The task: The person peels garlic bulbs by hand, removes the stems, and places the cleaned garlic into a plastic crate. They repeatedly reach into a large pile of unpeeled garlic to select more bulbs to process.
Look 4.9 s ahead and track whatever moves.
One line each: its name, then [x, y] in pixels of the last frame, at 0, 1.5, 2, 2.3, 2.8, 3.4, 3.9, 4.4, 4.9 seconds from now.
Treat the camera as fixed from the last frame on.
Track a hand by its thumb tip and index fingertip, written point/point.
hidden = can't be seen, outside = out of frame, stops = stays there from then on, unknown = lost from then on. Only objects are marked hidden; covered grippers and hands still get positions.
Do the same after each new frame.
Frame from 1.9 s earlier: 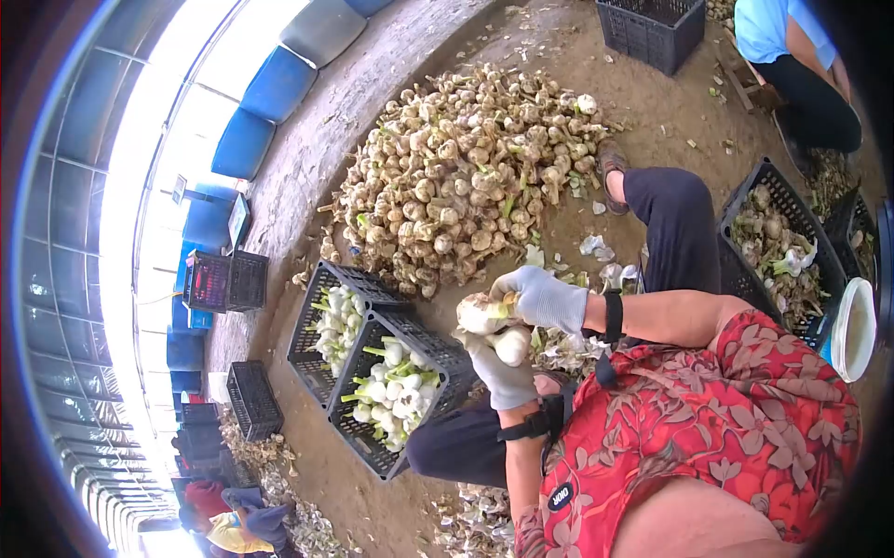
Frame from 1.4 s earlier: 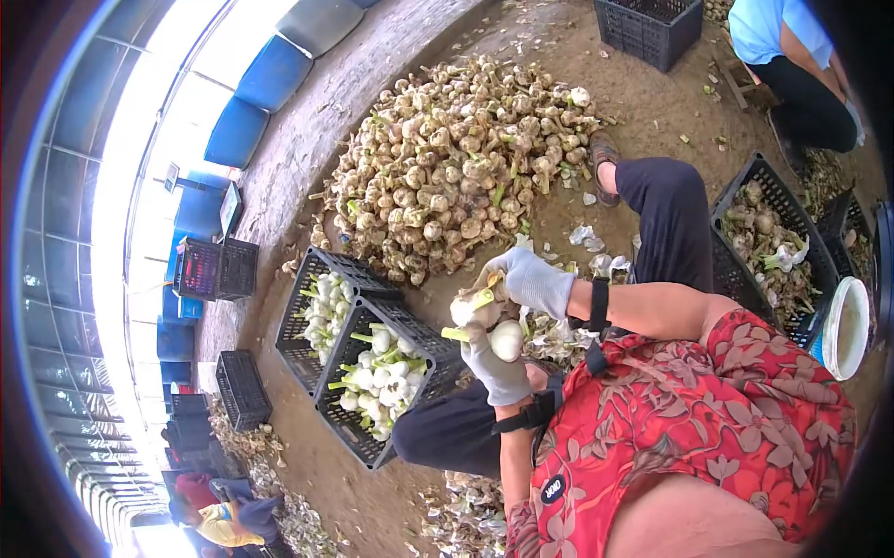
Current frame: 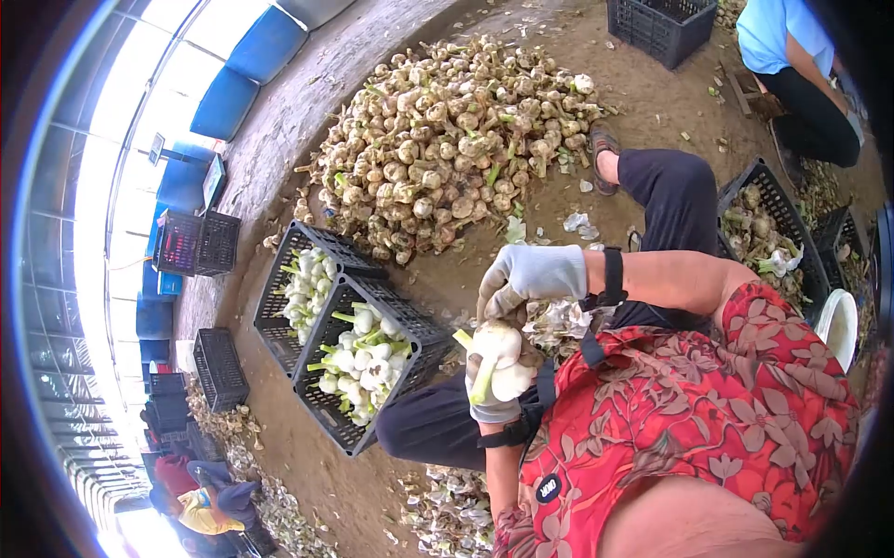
peeled white garlic bulb with green stem: [513, 379] [499, 348] [496, 351] [499, 354] [496, 347] [500, 348] [495, 360] [457, 353] hidden
large garlic bulb with stem: [496, 343] [457, 319] [460, 320] [469, 322] [456, 321] [466, 333] [458, 344] [425, 337] hidden
left hand: [466, 358]/[507, 332] [470, 327]/[460, 306] [440, 341]/[448, 305] [451, 343]/[452, 307] [448, 339]/[447, 312] [476, 346]/[436, 323] [432, 346]/[452, 317] [441, 347]/[429, 332] [399, 231]/[392, 228]
right hand: [489, 317]/[482, 319] [483, 306]/[478, 302] [483, 319]/[480, 304] [471, 296]/[472, 289] [472, 308]/[465, 300] [492, 272]/[484, 264] [493, 270]/[483, 267] [471, 305]/[461, 311] [497, 73]/[490, 77]

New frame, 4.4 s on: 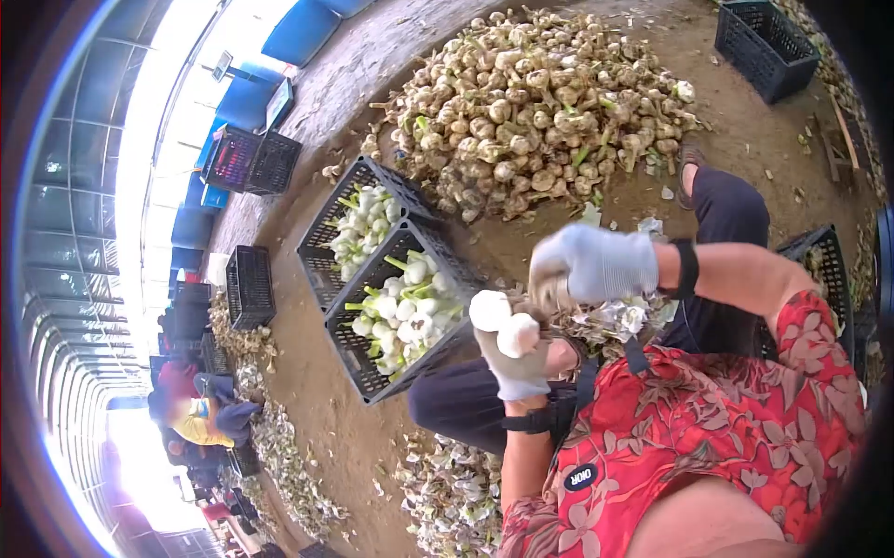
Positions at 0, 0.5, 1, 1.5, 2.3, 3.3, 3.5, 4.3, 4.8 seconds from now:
round garlic bulb: hidden hidden [486, 167] [500, 208] [549, 228] [537, 217] [538, 237] [528, 240] [499, 266]
left hand: [504, 325]/[493, 306] [475, 189]/[467, 184] [499, 174]/[475, 158] [478, 213]/[490, 200] [564, 227]/[512, 213] [560, 238]/[522, 223] [508, 252]/[523, 223] [509, 244]/[503, 223] [464, 267]/[487, 234]
right hand: [553, 291]/[541, 295] [631, 57]/[621, 58] [601, 112]/[594, 112] [564, 203]/[565, 202] [552, 207]/[551, 214] [560, 241]/[551, 228] [573, 282]/[558, 272] [558, 250]/[547, 211] [562, 245]/[563, 237]

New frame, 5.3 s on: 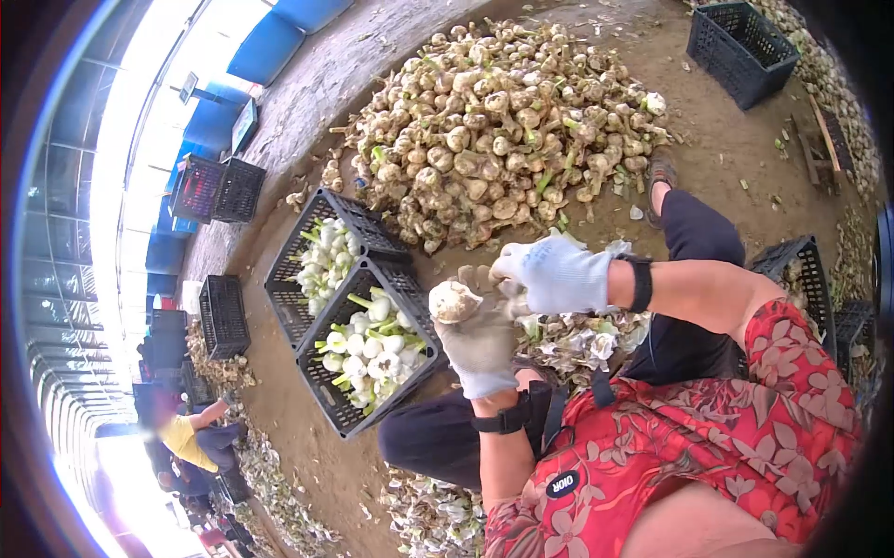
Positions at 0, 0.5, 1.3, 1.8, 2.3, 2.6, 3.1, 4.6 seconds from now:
round garlic bulb: [451, 301] [464, 299] [511, 310] hidden hidden hidden hidden hidden
garlic bulb with long stem: hidden hidden [485, 308] [485, 308] [500, 282] [514, 314] [521, 363] [512, 354]
left hand: [435, 308]/[455, 276] [439, 303]/[458, 274] [479, 304]/[496, 289] [445, 273]/[444, 271] [504, 285]/[479, 279] [522, 326]/[492, 290] [515, 363]/[501, 324] [491, 359]/[511, 329]
right hand: [515, 309]/[507, 282] [517, 259]/[498, 235] [520, 202]/[518, 202] [538, 199]/[533, 200] [547, 239]/[543, 229] [514, 284]/[520, 283] [522, 338]/[521, 339] [528, 343]/[513, 319]

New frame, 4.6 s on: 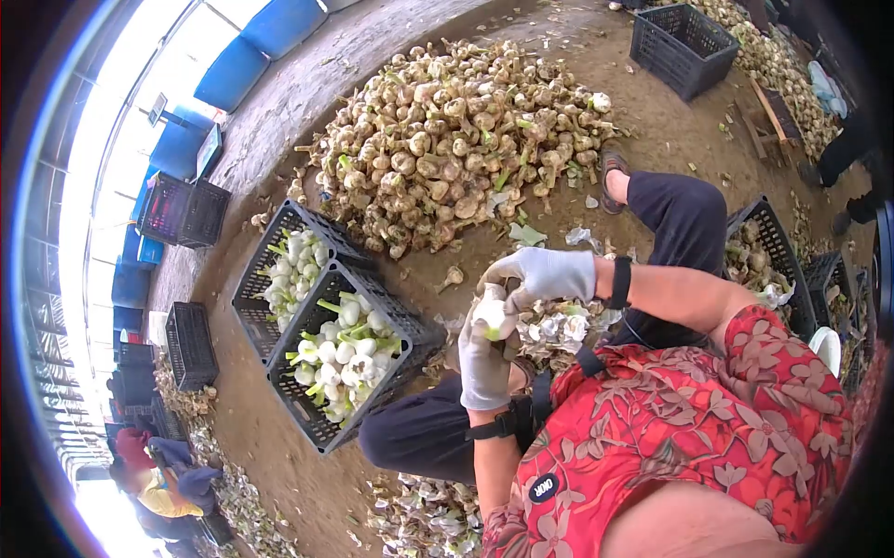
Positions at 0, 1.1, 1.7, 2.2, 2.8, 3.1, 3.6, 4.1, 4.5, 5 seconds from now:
garlic bulb with long stem: [492, 314] [460, 327] [436, 331] hidden hidden hidden hidden hidden hidden hidden
garlic bulb with long stem: [454, 276] [454, 276] [454, 276] [454, 276] [479, 232] [489, 281] [499, 290] [490, 273] [490, 309] [472, 307]
left hand: [471, 320]/[486, 297] [436, 318]/[445, 304] [423, 322]/[426, 309] [424, 274]/[420, 275] [473, 237]/[466, 224] [494, 280]/[473, 262] [482, 303]/[482, 276] [465, 290]/[477, 269] [460, 293]/[483, 284] [429, 313]/[454, 285]
right hand: [505, 305]/[487, 286] [499, 264]/[504, 260] [482, 346]/[470, 341] [526, 219]/[512, 201] [501, 205]/[509, 213] [482, 263]/[485, 268] [512, 284]/[499, 280] [513, 288]/[500, 276] [517, 299]/[510, 301] [494, 308]/[483, 262]

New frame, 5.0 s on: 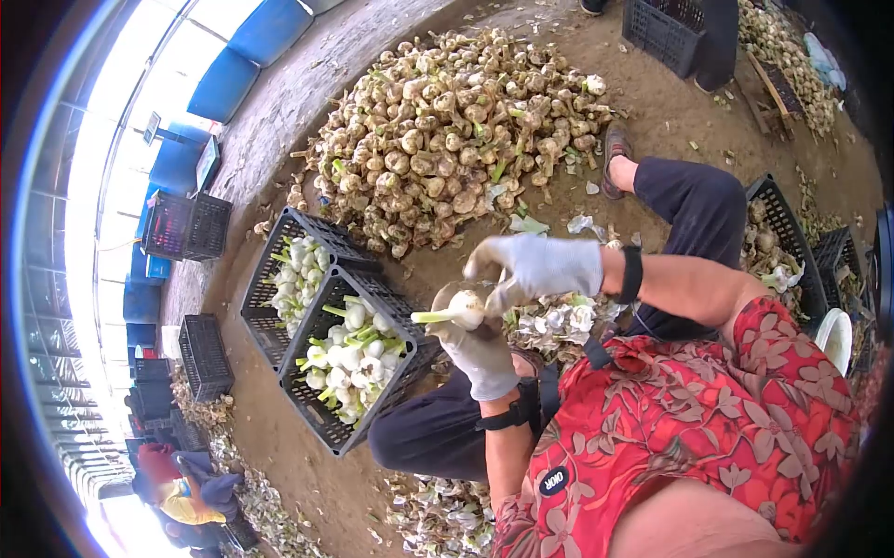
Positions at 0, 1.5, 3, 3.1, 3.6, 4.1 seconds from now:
garlic bulb with long stem: [467, 310] [405, 261] [500, 333] stops
left hand: [423, 318]/[449, 288] [384, 247]/[388, 230] [458, 313]/[472, 285] [457, 313]/[474, 286] [473, 325]/[454, 290] [457, 313]/[464, 289]
right hand: [489, 310]/[477, 263] [615, 235]/[628, 233] [480, 286]/[477, 289] [482, 285]/[477, 285] [493, 294]/[477, 288] [496, 288]/[484, 282]

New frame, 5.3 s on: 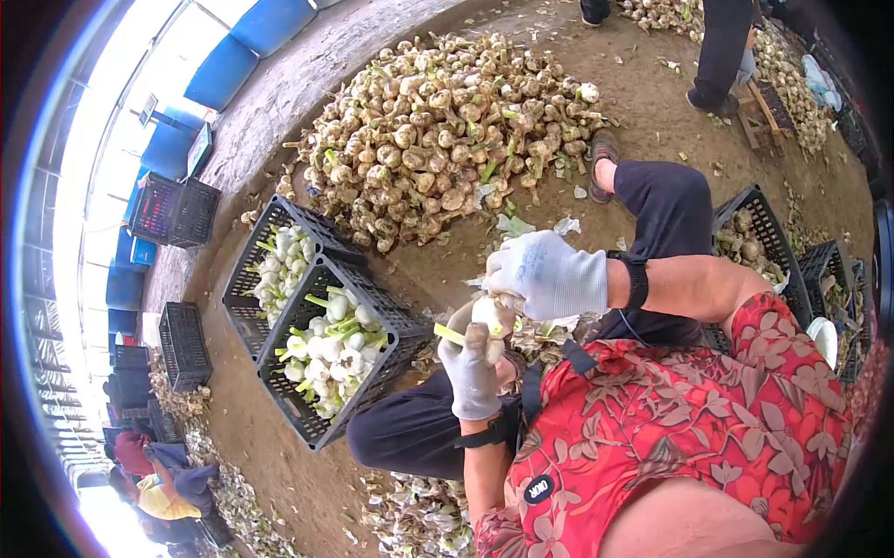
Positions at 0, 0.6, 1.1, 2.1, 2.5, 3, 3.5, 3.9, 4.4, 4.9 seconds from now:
garlic bulb with long stem: [493, 349] [496, 337] [499, 327] [496, 336] [479, 338] [467, 347] hidden hidden hidden hidden
garlic bulb with short stem: [490, 312] [479, 303] [481, 285] [477, 303] [450, 310] [448, 331] hidden hidden hidden hidden
heap of garlic peels: [539, 339] [539, 339] [539, 339] [539, 339] [539, 339] [539, 339] [539, 339] [531, 324] [458, 378] [502, 310]
left hand: [473, 324]/[476, 304] [469, 321]/[456, 295] [423, 338]/[473, 291] [443, 314]/[475, 286] [415, 320]/[457, 288] [423, 335]/[451, 319] [394, 268]/[385, 258] [603, 309]/[607, 285] [486, 367]/[478, 355] [526, 263]/[511, 241]
right hand: [504, 305]/[504, 291] [481, 275]/[477, 270] [496, 256]/[493, 254] [500, 297]/[480, 279] [514, 309]/[511, 299] [480, 226]/[478, 222] [494, 194]/[480, 185] [525, 178]/[524, 168] [529, 169]/[517, 154] [518, 163]/[499, 142]

